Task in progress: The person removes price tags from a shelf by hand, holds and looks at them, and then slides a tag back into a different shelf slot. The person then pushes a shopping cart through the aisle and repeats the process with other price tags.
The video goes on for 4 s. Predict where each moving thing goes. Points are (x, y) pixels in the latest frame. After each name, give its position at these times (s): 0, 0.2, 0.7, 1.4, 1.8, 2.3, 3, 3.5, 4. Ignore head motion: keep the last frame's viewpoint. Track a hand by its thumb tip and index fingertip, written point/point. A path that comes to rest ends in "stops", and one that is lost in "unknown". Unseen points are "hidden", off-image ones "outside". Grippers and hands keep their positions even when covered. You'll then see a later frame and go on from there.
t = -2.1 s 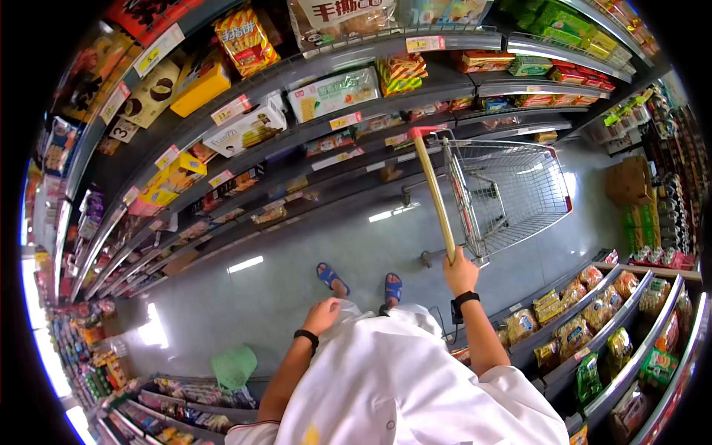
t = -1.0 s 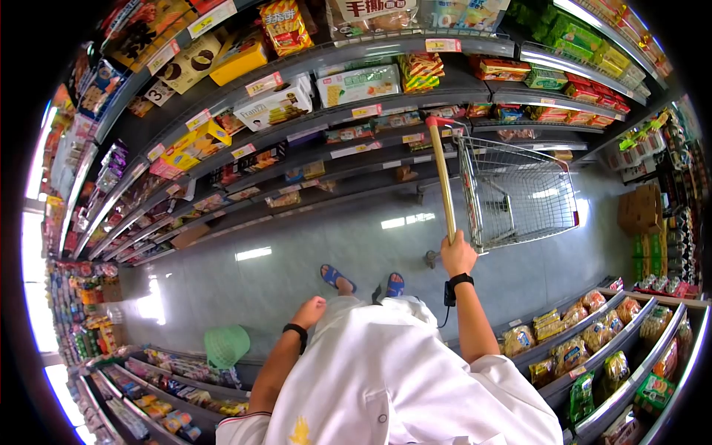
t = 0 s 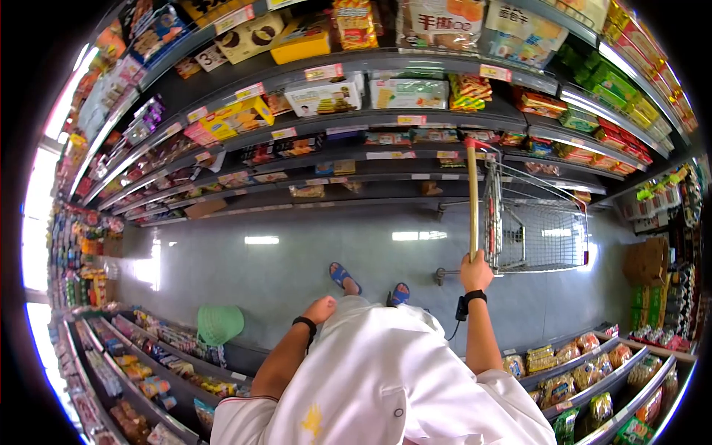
left hand: (335, 306)/(334, 302) (335, 307)/(334, 303) (337, 304)/(335, 304) (290, 289)/(291, 288) (255, 221)/(258, 219) (267, 157)/(266, 145) (259, 150)/(262, 133) (263, 153)/(265, 138) (267, 147)/(267, 129)
right hand: (468, 254)/(476, 256) (467, 255)/(475, 255) (467, 254)/(476, 255) (394, 212)/(399, 197) (309, 170)/(307, 163) (288, 136)/(288, 127) stops

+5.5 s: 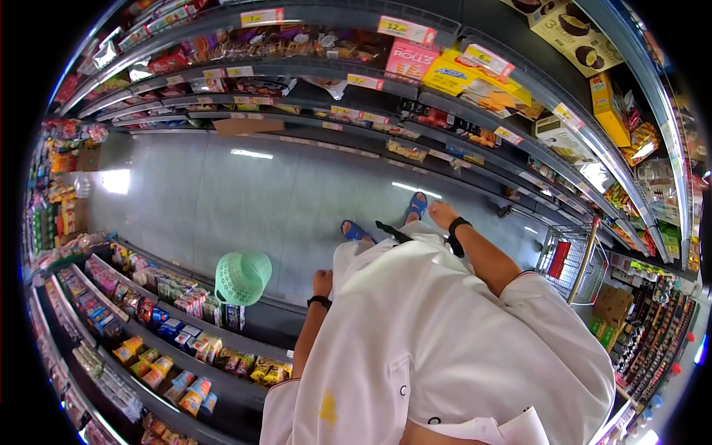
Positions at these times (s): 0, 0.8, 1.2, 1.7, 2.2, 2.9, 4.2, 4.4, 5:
left hand: (330, 269)/(327, 274) (323, 254)/(324, 258) (325, 260)/(325, 263) (315, 261)/(317, 264) (315, 255)/(318, 260) (332, 217)/(332, 222) (317, 131)/(321, 110) (319, 123)/(328, 108) (322, 117)/(330, 104)
right hand: (429, 210)/(430, 211) (422, 226)/(422, 225) (421, 226)/(420, 226) (410, 222)/(410, 222) (409, 205)/(409, 205) (425, 197)/(425, 199) (367, 151)/(368, 142) (375, 137)/(380, 125) (387, 132)/(390, 118)

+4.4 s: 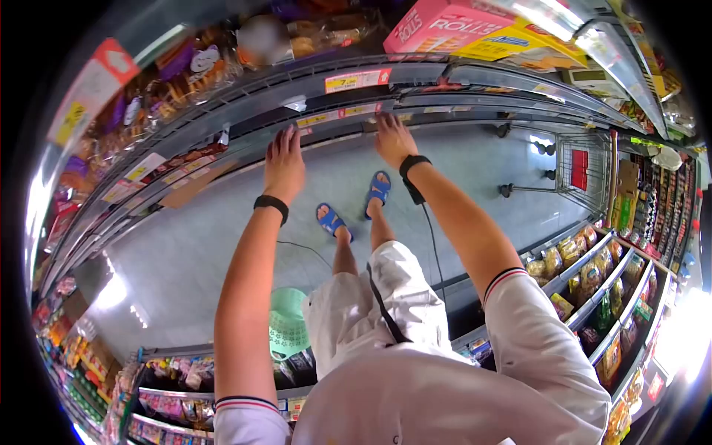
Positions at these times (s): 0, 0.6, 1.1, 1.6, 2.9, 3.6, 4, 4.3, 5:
left hand: (295, 157)/(296, 131) (290, 142)/(293, 122) (294, 137)/(293, 119) (294, 135)/(292, 117) (302, 139)/(297, 118) (314, 140)/(322, 117) (338, 136)/(336, 116) (342, 141)/(339, 112) (350, 142)/(353, 115)
right hand: (377, 137)/(375, 118) (388, 122)/(384, 103) (387, 114)/(382, 101) (384, 120)/(382, 107) (386, 118)/(394, 103) (382, 115)/(385, 114) (376, 109)/(380, 108) (372, 111)/(378, 108) (385, 119)/(371, 108)

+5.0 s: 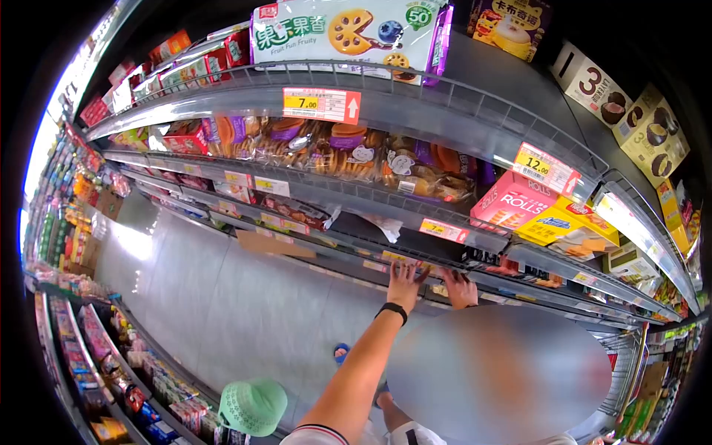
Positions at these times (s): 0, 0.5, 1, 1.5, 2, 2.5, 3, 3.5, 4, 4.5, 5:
yellow and red price tag marked 4: (432, 268) (432, 268) (432, 268) (432, 268) (447, 263) (416, 270) (406, 278) (402, 277) (404, 280) (411, 267) (415, 268)
right hand: (450, 282)/(444, 268) (449, 281)/(441, 269) (447, 274)/(453, 275) (437, 266)/(459, 272) (453, 267)/(457, 260) (415, 276)/(418, 269) (411, 278)/(410, 273) (407, 277)/(408, 272) (407, 280)/(407, 275) (414, 271)/(416, 261) (414, 268)/(411, 264)

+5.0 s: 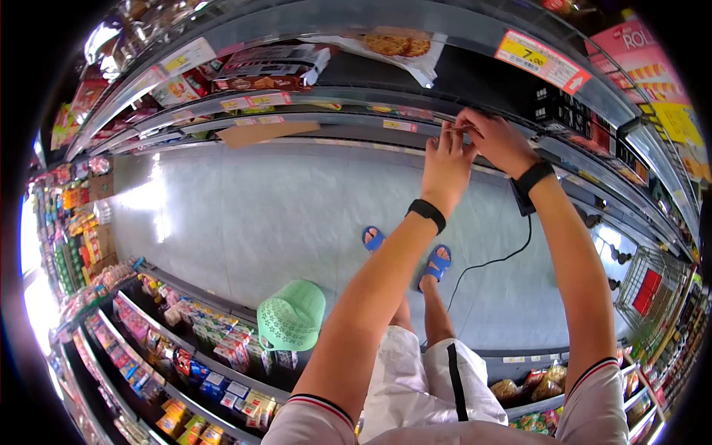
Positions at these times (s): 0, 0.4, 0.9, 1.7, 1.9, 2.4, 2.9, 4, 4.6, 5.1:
yellow and red price tag marked 4: (464, 128) (465, 127) (474, 158) (464, 211) (451, 279) (438, 373) outside hidden hidden hidden
yellow and red price tags, front one marked 6: (447, 120) (444, 118) (469, 138) (439, 175) (422, 298) (407, 407) outside hidden hidden hidden
left hand: (464, 163)/(471, 138) (468, 163)/(470, 141) (467, 159)/(472, 129) (440, 182)/(443, 166) (430, 286)/(437, 276) (423, 394)/(421, 381) outside unknown
right hand: (467, 129)/(462, 122) (468, 125)/(463, 115) (491, 149)/(490, 136) (473, 217)/(474, 204) (448, 290)/(449, 284) (437, 394)/(447, 387) outside unknown

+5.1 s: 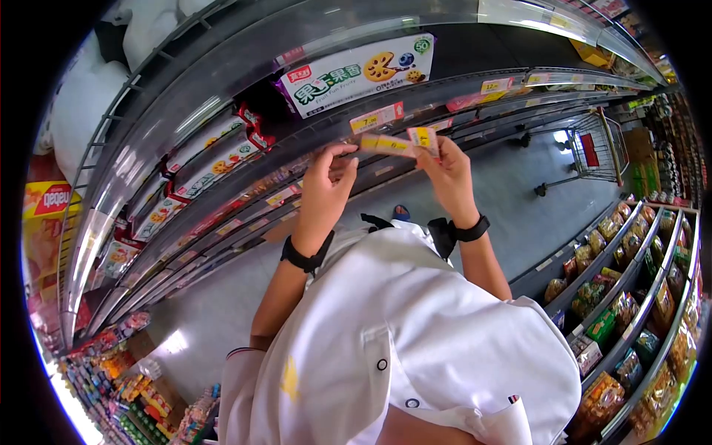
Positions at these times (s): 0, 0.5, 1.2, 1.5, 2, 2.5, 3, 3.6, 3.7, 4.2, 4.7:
yellow and red price tag marked 4: (424, 141) (469, 129) (478, 125) (476, 126) (480, 131) (481, 129) (483, 128) hidden hidden hidden hidden
yellow and red price tags, front one marked 6: (388, 146) (437, 132) (449, 129) (446, 130) (452, 133) (454, 132) (456, 131) hidden hidden hidden hidden
left hand: (356, 164)/(350, 149) (364, 144)/(347, 118) (367, 140)/(354, 118) (371, 138)/(356, 118) (359, 126)/(350, 122) (355, 120)/(343, 116) (355, 120)/(348, 116) (352, 134)/(347, 127) stops
right hand: (416, 151)/(417, 145) (463, 137)/(460, 136) (472, 133)/(468, 128) (472, 135)/(467, 131) (477, 137)/(471, 134) unknown

